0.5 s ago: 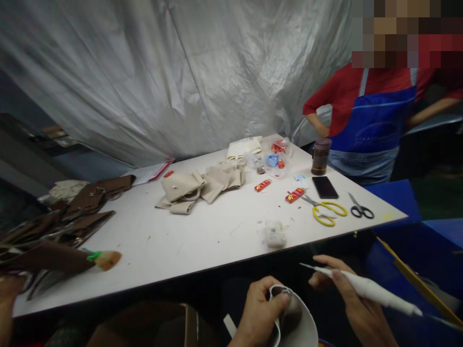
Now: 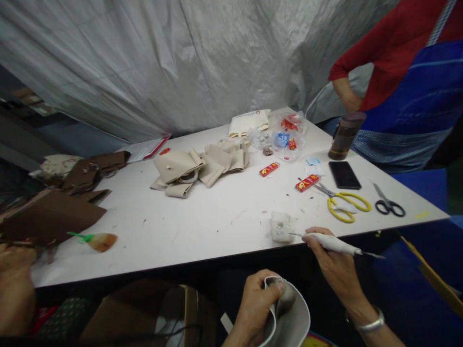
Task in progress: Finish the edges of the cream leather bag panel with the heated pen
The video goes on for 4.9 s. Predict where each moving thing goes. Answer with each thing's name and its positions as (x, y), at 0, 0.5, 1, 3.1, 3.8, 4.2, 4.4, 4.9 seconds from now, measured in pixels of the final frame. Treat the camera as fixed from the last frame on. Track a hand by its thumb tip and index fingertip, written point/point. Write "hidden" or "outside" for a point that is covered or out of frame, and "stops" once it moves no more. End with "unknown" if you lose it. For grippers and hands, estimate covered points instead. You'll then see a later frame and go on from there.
white heated pen: (334, 244) (319, 249) (319, 250) (341, 247) (320, 242) (312, 244) (317, 246) (316, 266)
cream leather bag panel: (287, 316) (285, 307) (277, 331) (278, 302) (269, 327) (264, 338) (263, 346) outside
left hand: (287, 286)/(281, 288) (283, 284)/(282, 285) (284, 286)/(282, 283) (273, 286)/(265, 289) (270, 288)/(264, 285) (273, 287)/(267, 286) (274, 289)/(268, 288) (276, 293)/(270, 293)
right hand: (307, 236)/(306, 236) (297, 239)/(297, 236) (297, 241)/(297, 237) (315, 240)/(310, 238) (297, 237)/(297, 235) (292, 238)/(292, 235) (295, 240)/(296, 236) (290, 270)/(290, 277)

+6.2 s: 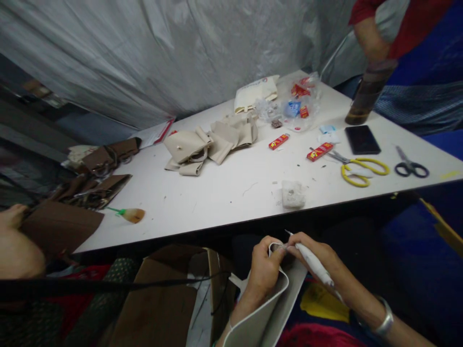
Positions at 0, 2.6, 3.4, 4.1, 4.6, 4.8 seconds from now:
white heated pen: (313, 263) (306, 263) (313, 260) (313, 252) (316, 269) (317, 279)
cream leather bag panel: (273, 307) (268, 284) (271, 273) (270, 276) (239, 293) (200, 340)
left hand: (286, 249)/(284, 251) (251, 336)/(258, 326) (265, 325)/(270, 336) (267, 330)/(268, 343) (193, 310)/(202, 325) (67, 330)/(114, 337)
right hand: (290, 250)/(290, 251) (293, 254)/(289, 259) (299, 251)/(293, 249) (293, 245)/(294, 243) unknown

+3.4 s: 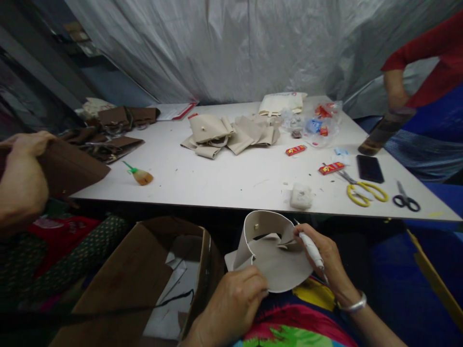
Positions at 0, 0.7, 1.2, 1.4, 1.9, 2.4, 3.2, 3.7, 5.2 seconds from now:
white heated pen: (312, 251) (315, 243) (321, 251) (323, 256) (334, 272) (302, 261) (330, 257) (321, 254) (333, 209)
cream leather bag panel: (273, 253) (273, 254) (257, 251) (233, 267) (250, 333) (260, 315) (295, 296) (284, 276) (292, 253)
left hand: (263, 290)/(267, 300) (266, 294)/(264, 304) (215, 254)/(218, 270) (139, 223)/(154, 250) (274, 238)/(251, 253) (293, 230)/(267, 248) (294, 232)/(280, 227) (294, 247)/(291, 240) (297, 227)/(296, 227)

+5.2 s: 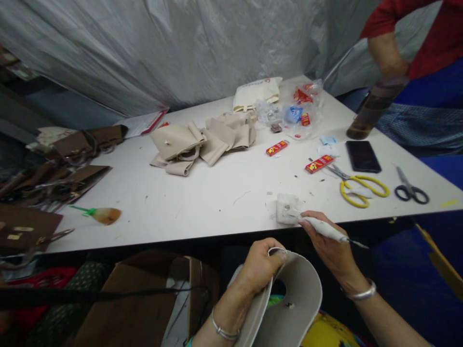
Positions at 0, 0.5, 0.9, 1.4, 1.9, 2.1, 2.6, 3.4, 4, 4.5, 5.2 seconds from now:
white heated pen: (326, 229) (338, 239) (331, 241) (313, 231) (335, 225) (328, 228) (326, 230) (313, 234) (348, 278) (305, 277) (296, 279)
cream leather bag panel: (284, 299) (283, 309) (286, 317) (290, 313) (278, 287) (279, 286) (276, 294) (276, 304) (275, 309) (270, 314) (267, 321)
left hand: (286, 257)/(286, 257) (291, 262)/(289, 261) (295, 270)/(291, 267) (301, 281)/(294, 274) (276, 247)/(274, 246) (276, 247)/(273, 246) (278, 248)/(272, 246) (280, 253)/(274, 251) (279, 259)/(274, 254) (273, 258)/(276, 259) (273, 269)/(270, 258)
right hand: (301, 222)/(301, 217) (312, 236)/(306, 243) (307, 245)/(305, 252) (297, 236)/(301, 248) (309, 216)/(307, 216) (304, 219)/(303, 218) (303, 222)/(302, 219) (290, 237)/(289, 240) (303, 263)/(296, 261) (278, 263)/(283, 260) (274, 265)/(276, 262)

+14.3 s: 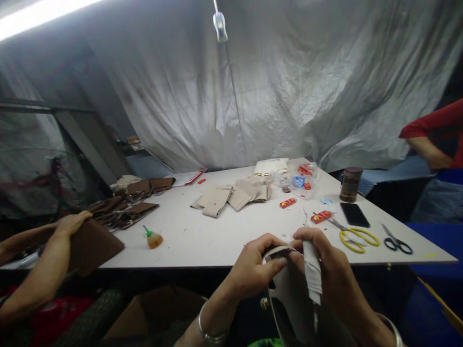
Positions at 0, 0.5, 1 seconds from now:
white heated pen: (312, 270) (327, 270) (390, 268)
cream leather bag panel: (293, 301) (292, 308) (221, 301)
left hand: (288, 261)/(289, 251) (266, 247)/(265, 248) (239, 235)/(237, 240)
right hand: (294, 250)/(295, 241) (299, 242)/(305, 237) (355, 248)/(342, 245)

